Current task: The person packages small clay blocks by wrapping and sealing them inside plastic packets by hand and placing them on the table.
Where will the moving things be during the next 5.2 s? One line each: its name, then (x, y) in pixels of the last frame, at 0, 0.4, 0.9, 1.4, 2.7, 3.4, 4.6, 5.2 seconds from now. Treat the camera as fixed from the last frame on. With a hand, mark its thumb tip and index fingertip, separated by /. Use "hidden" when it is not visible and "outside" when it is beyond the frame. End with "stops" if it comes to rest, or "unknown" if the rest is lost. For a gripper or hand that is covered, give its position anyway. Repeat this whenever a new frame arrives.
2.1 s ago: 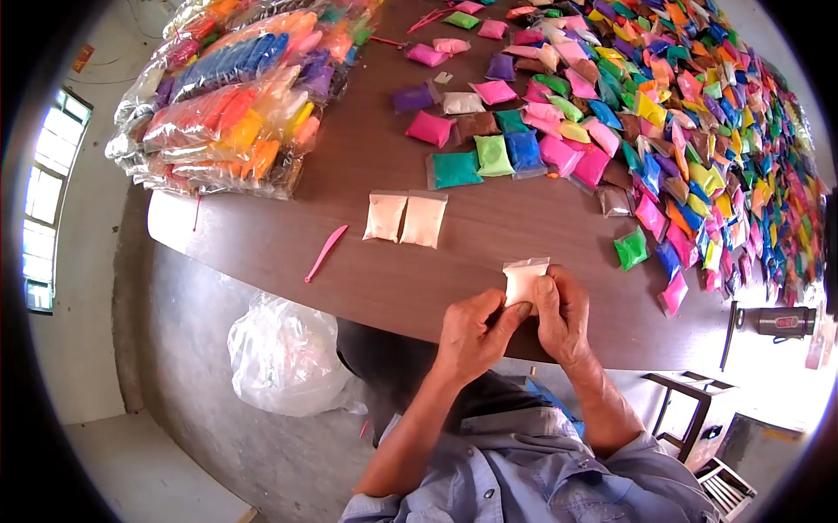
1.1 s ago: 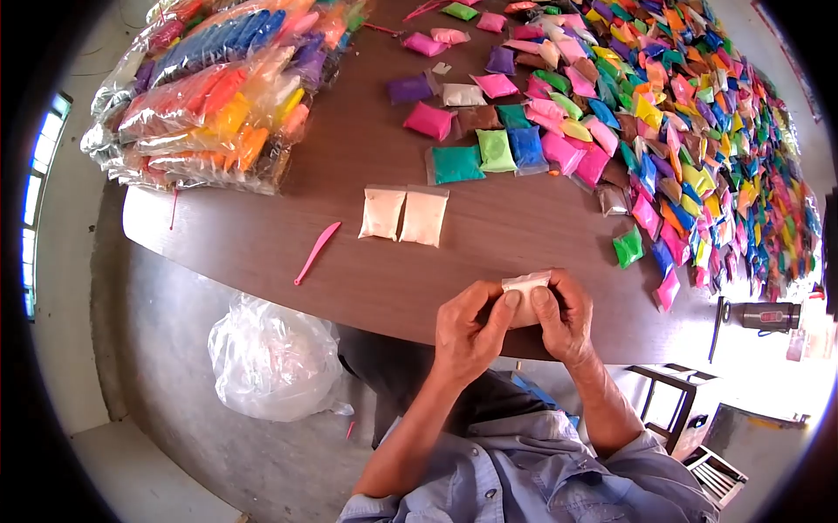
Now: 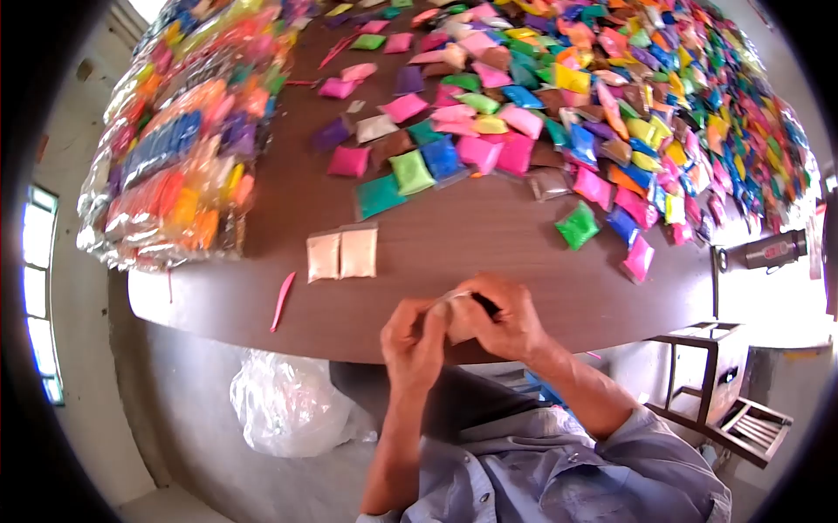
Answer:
small packet of pale peach clay: (458, 316) (454, 306) (444, 292) (446, 278) (442, 273) (444, 279) (453, 301) (448, 301)
left hand: (439, 304)/(440, 302) (443, 304)/(441, 322) (427, 292)/(441, 286) (434, 289)/(443, 291) (445, 289)/(449, 308) (437, 292)/(438, 300) (424, 296)/(429, 294) (436, 295)/(438, 295)
right hand: (462, 301)/(460, 297) (467, 296)/(464, 288) (454, 285)/(456, 287) (470, 272)/(467, 277) (460, 277)/(462, 277) stops

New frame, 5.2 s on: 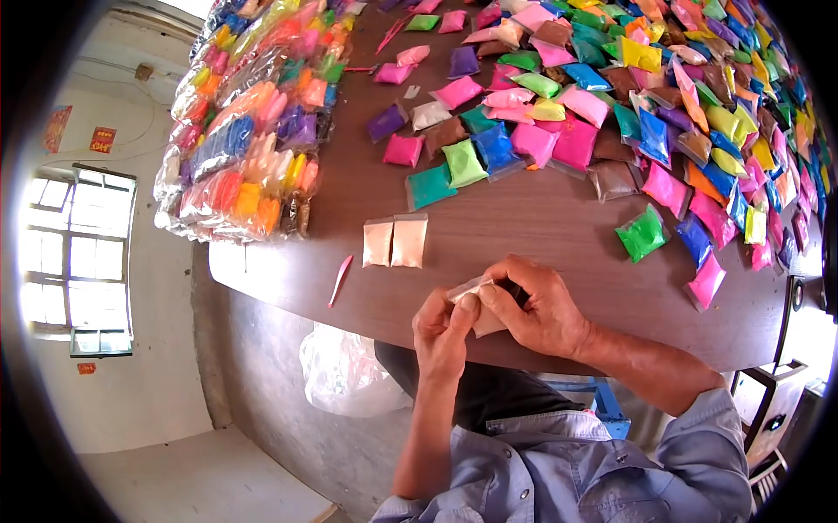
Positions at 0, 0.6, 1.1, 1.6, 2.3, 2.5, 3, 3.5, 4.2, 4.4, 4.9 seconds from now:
small packet of pale peach clay: (479, 306) (479, 302) (477, 299) (474, 291) (482, 282) (479, 281) (477, 290) (478, 299) (483, 304) (484, 303) (481, 297)
left hand: (468, 297)/(474, 296) (456, 297)/(467, 294) (472, 297)/(478, 285) (477, 299)/(482, 282) (489, 301)/(492, 298) (486, 301)/(486, 302) (473, 298)/(478, 291) (462, 296)/(472, 291) (461, 297)/(469, 292) (473, 297)/(479, 291) (476, 298)/(482, 283)

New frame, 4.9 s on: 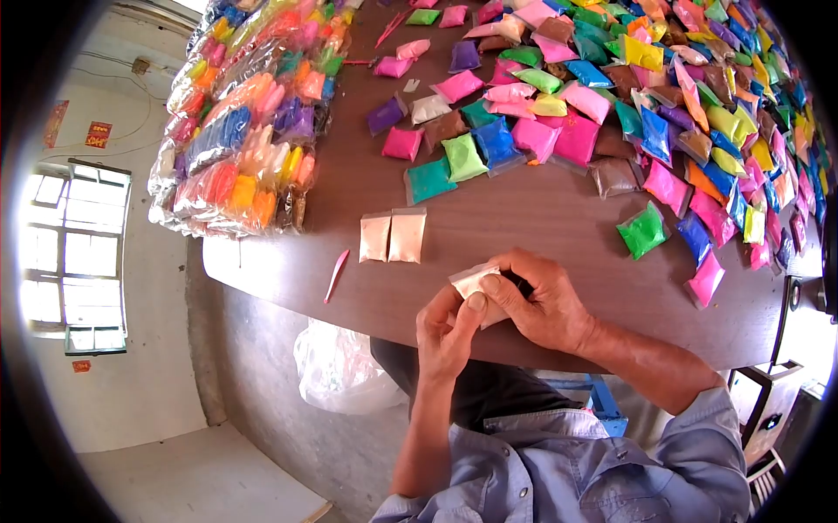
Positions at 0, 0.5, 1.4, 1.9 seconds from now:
left hand: (476, 294)/(482, 279) (477, 292)/(487, 282) (487, 297)/(488, 295) (477, 301)/(486, 299)

